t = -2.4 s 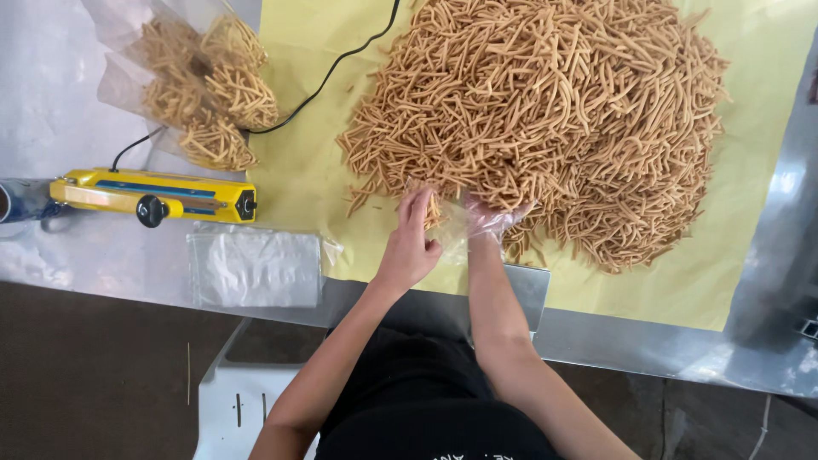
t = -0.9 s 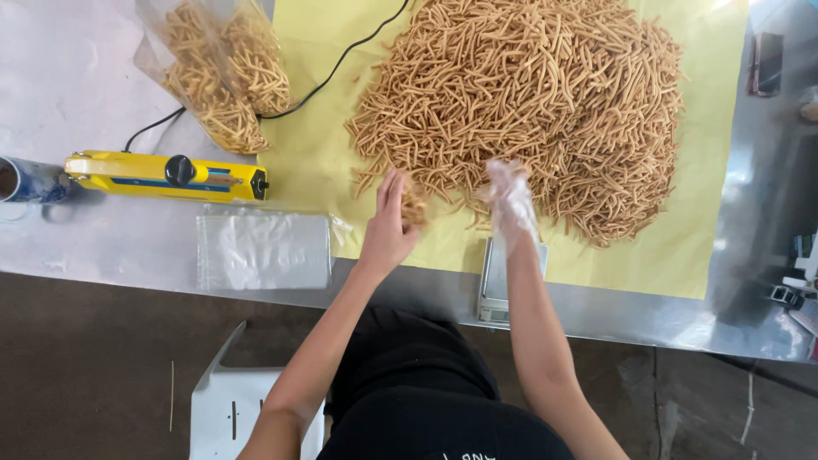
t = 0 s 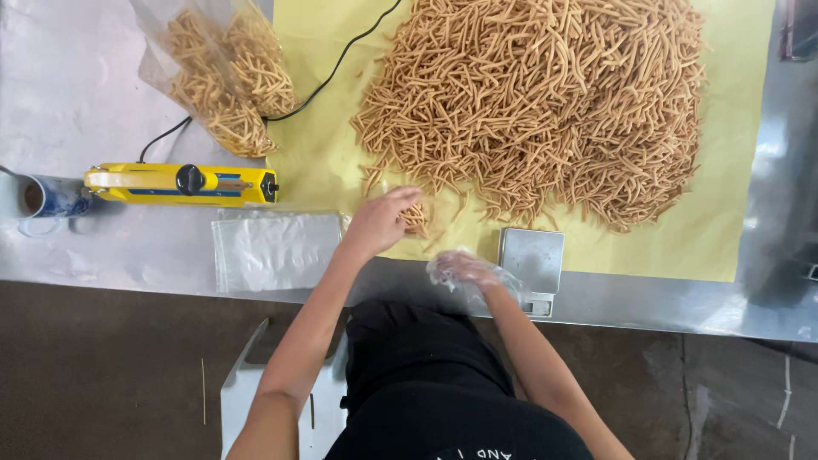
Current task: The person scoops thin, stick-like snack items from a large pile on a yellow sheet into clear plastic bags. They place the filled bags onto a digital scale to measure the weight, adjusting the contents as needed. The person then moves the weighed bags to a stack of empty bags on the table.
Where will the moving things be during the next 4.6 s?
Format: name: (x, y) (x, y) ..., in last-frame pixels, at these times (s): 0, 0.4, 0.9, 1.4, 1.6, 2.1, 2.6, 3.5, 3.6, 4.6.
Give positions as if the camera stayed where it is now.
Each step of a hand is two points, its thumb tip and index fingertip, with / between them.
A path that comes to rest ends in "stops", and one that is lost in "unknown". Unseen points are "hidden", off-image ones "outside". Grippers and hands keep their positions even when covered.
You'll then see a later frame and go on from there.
clear plastic snack bag: (412, 216) (407, 239) (416, 258) (522, 256) (615, 281) (580, 270) (572, 262) stops
left hand: (396, 219)/(417, 198) (400, 248)/(415, 228) (394, 266)/(414, 238) (512, 278)/(541, 252) (572, 288)/(612, 263) (563, 287)/(591, 267) (559, 282)/(581, 260) (373, 215)/(380, 193) (375, 209)/(382, 187) (401, 229)/(408, 210)
right hand: (437, 267)/(432, 256) (478, 220)/(479, 206) (486, 271)/(486, 262) (498, 311)/(500, 298) (510, 321)/(510, 313) (505, 335)/(508, 327) (473, 310)/(473, 298) (532, 208)/(533, 211) (521, 206)/(519, 210) (463, 200)/(467, 197)

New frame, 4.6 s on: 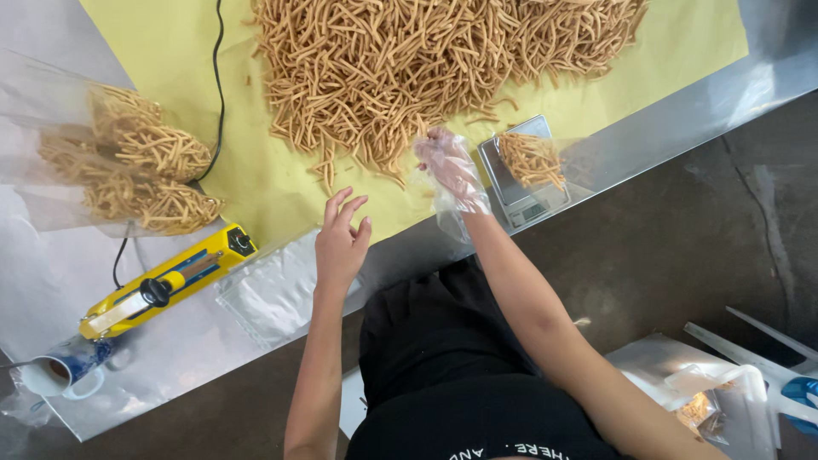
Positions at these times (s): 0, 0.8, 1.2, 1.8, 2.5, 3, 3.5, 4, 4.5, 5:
clear plastic snack bag: (533, 160) (533, 160) (533, 160) (552, 166) (366, 201) (194, 142) (76, 103) outside hidden hidden
left hand: (369, 220)/(365, 198) (416, 214)/(415, 191) (469, 210)/(471, 190) (571, 198)/(568, 178) (351, 172)/(385, 144) unknown
right hand: (420, 146)/(424, 139) (640, 183)/(626, 166) (652, 187)/(664, 178) (667, 187)/(673, 182) (499, 129)/(505, 108) (452, 152)/(456, 138) (411, 153)/(411, 138) (401, 137)/(402, 122) (378, 157)/(373, 136) (476, 138)/(480, 127)

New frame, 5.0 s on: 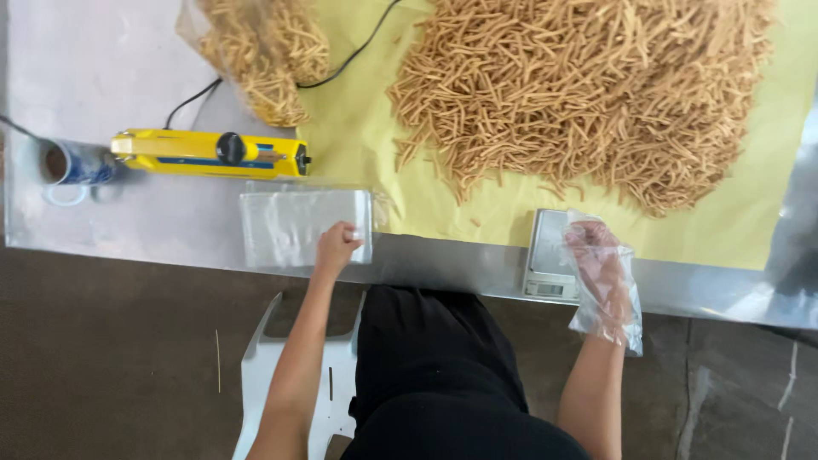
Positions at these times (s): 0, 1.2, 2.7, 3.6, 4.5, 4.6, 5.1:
clear plastic snack bag: (311, 226) (422, 163) (465, 160) (520, 158) (471, 176) (478, 176) (490, 160)
handful of snack sticks: hidden hidden (568, 164) (609, 168) hidden hidden hidden
handful of snack sticks: hidden hidden hidden hidden hidden (512, 179) (521, 153)
left hand: (360, 238)/(353, 229) (437, 193)/(443, 151) (501, 186)/(501, 144) (554, 198)/(569, 131) (479, 165)/(486, 148) (475, 166)/(488, 141) (495, 207)/(511, 169)
right hand: (571, 237)/(576, 230) (609, 193)/(589, 195) (610, 162)/(580, 144) (609, 175)/(625, 132) (528, 205)/(500, 199) (533, 189)/(504, 186) (557, 154)/(532, 144)

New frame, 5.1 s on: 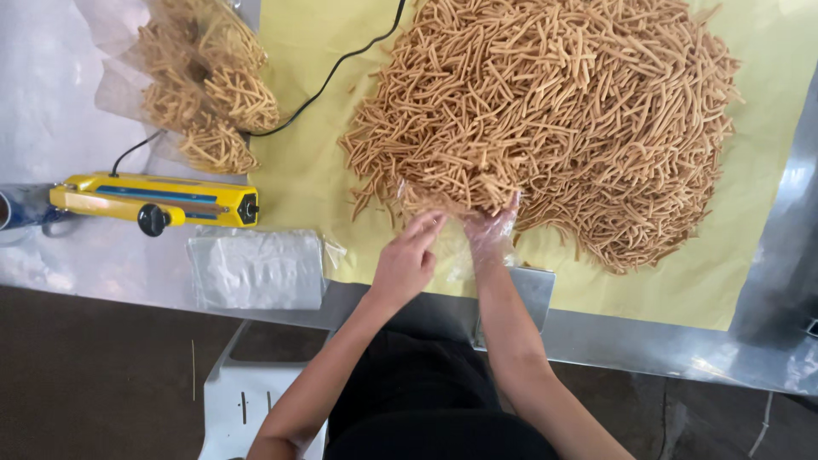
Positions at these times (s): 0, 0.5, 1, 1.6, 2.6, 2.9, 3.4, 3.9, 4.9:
clear plastic snack bag: (428, 204) (430, 224) (448, 241) (383, 291) (409, 333) (464, 337) (606, 387) (581, 352) (562, 355)
handful of snack sticks: (483, 185) (534, 226) hidden hidden hidden hidden hidden hidden hidden
left hand: (428, 256)/(446, 218) (432, 245)/(445, 206) (437, 257)/(449, 212) (378, 301)/(393, 267) (386, 336)/(405, 309) (448, 340)/(472, 314) (564, 379)/(604, 361) (560, 356)/(587, 342) (357, 284)/(363, 263)
right hand: (518, 190)/(496, 176) (589, 231)/(559, 196) (523, 227)/(513, 205) (481, 267)/(481, 256) (477, 309)/(476, 296) (498, 358)/(496, 349) (570, 382)/(570, 374) (526, 374)/(523, 365) (505, 220)/(507, 220)

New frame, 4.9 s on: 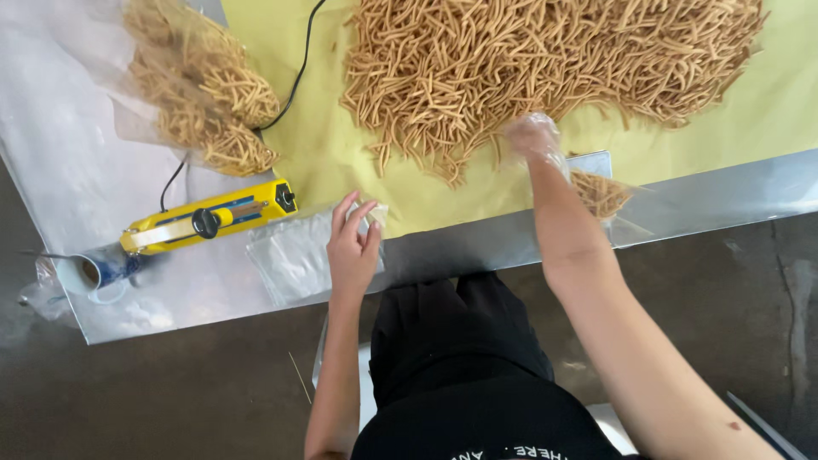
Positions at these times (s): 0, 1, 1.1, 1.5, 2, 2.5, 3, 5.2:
small bunch of snack sticks: hidden hidden hidden hidden (610, 188) (715, 155) (767, 116) hidden
left hand: (376, 226)/(374, 204) (468, 222)/(474, 199) (464, 225)/(468, 202) (475, 237)/(480, 214) (474, 239)/(478, 217) (483, 243)/(488, 221) (481, 248)/(485, 226) unknown
right hand: (513, 131)/(515, 131) (541, 171)/(536, 155) (591, 196)/(588, 190) (570, 205)/(588, 191) (603, 198)/(614, 192) (678, 168)/(669, 145) (733, 104)/(738, 107) (489, 198)/(494, 177)

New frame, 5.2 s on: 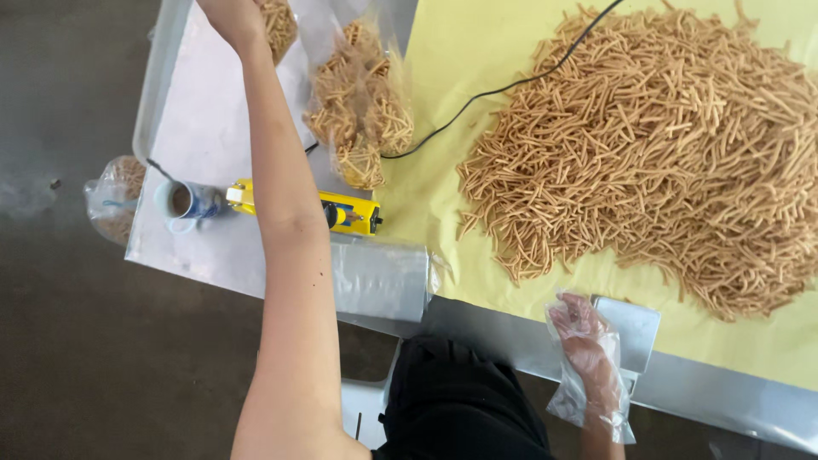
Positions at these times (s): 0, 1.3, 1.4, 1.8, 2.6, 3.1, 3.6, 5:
clear plastic snack bag: hidden (358, 261) (358, 261) (351, 262) (352, 269) (429, 204) (465, 214) (518, 217)
handful of snack sticks: hidden hidden hidden hidden hidden (515, 200) (568, 223) hidden
right hand: (550, 312)/(562, 297) (601, 274)/(611, 260) (600, 276)/(608, 263) (603, 292)/(608, 285) (511, 260)/(478, 258) (548, 205)/(526, 181) (590, 237)/(565, 208) (555, 282)/(521, 278)

